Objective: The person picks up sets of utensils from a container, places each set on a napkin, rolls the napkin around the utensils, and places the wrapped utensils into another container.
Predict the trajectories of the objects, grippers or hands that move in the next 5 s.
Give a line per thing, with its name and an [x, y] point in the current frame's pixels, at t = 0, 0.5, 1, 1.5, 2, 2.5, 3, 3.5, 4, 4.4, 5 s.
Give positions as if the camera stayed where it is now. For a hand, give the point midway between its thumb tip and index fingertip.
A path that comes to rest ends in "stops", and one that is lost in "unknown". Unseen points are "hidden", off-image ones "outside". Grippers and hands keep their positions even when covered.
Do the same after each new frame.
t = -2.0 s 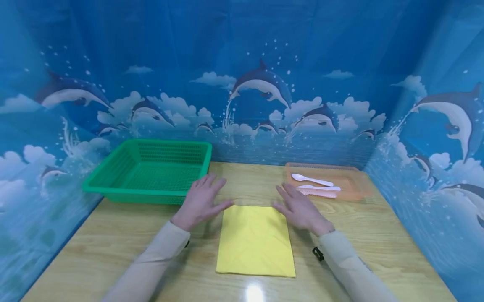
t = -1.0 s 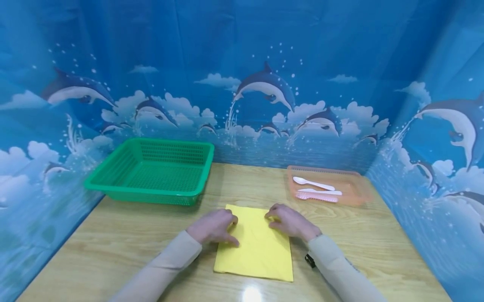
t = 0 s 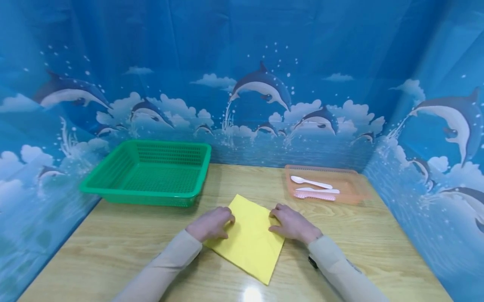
yellow napkin: [250, 237] [251, 238] [254, 238] [257, 239] stops
white plastic fork: [315, 196] [315, 196] [315, 196] [315, 196] [315, 196] [315, 196] [315, 196] [315, 196] [315, 196] [310, 194] [307, 188]
left hand: [229, 232] [231, 228] [244, 231] [246, 231] [248, 227] [259, 214] [273, 203] [286, 198] [295, 195] stops
right hand: [268, 223] [265, 228] [265, 228] [268, 227] [273, 212] [286, 193] [304, 183] [308, 189] [305, 187] stops

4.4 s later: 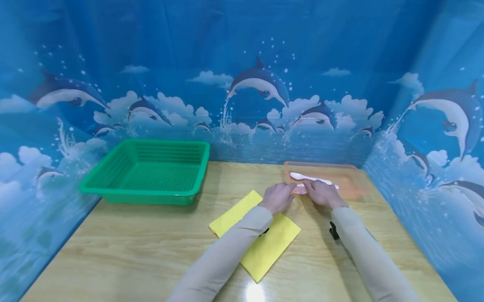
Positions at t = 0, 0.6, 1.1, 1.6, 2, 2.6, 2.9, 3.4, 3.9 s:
white plastic fork: [303, 190] [301, 184] [306, 181] [313, 169] [314, 167] [296, 165] [292, 166] [276, 179] [259, 195]
left hand: [295, 191] [292, 190] [291, 191] [293, 193] [286, 194] [260, 209] [251, 214] [240, 225] [235, 231]
right hand: [305, 183] [303, 185] [308, 182] [312, 166] [313, 159] [305, 156] [300, 156] [277, 166] [262, 180]

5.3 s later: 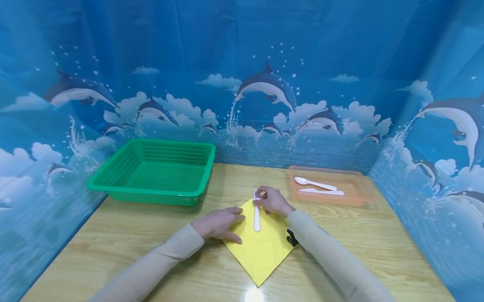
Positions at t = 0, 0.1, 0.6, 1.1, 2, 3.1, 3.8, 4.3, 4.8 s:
right hand: [253, 200] [252, 204] [252, 210] [253, 211] [255, 207] [283, 180] [310, 181] [313, 190] [309, 186]

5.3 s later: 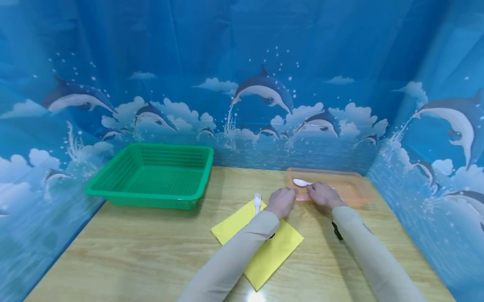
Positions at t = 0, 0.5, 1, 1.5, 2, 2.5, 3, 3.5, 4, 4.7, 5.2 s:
white plastic knife: [305, 199] [306, 191] [306, 185] [314, 180] [313, 168] [313, 171] [311, 169] [293, 174] [279, 187] [268, 204] [265, 207]
left hand: [293, 198] [293, 198] [295, 197] [295, 198] [293, 199] [291, 194] [283, 193] [274, 197] [261, 203] [249, 217] [241, 231]
right hand: [309, 189] [308, 191] [306, 189] [318, 178] [311, 165] [309, 161] [310, 155] [294, 157] [276, 171] [265, 189] [263, 192]

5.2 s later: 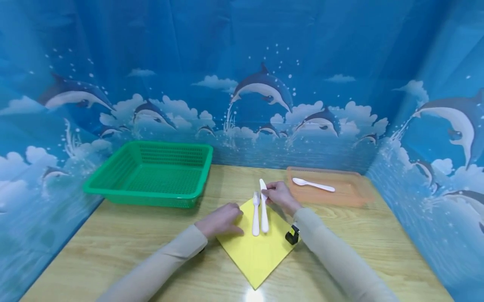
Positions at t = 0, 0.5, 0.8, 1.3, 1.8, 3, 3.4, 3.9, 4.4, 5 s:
left hand: [240, 230] [238, 233] [238, 233] [238, 233] [238, 233] [238, 233] [244, 228] [254, 222] [264, 219] [275, 210]
right hand: [262, 191] [262, 197] [263, 200] [263, 200] [263, 209] [264, 205] [265, 200] [270, 189] [280, 184] [293, 177]

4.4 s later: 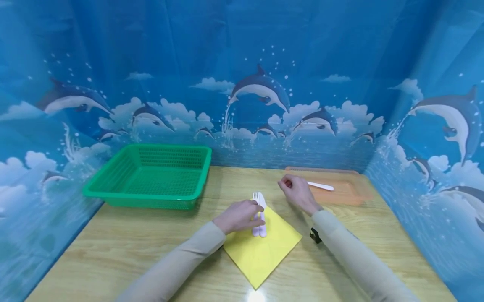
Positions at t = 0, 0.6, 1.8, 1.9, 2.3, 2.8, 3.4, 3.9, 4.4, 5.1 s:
white plastic spoon: [314, 185] [314, 185] [299, 182] [299, 182] [299, 182] [301, 182] [303, 182] [304, 172] [302, 165] [293, 164]
left hand: [263, 219] [274, 210] [290, 196] [290, 196] [290, 197] [292, 198] [293, 200] [294, 196] [286, 201] [269, 210]
right hand: [279, 184] [291, 177] [303, 185] [303, 185] [301, 187] [303, 191] [305, 190] [305, 178] [305, 163] [293, 163]

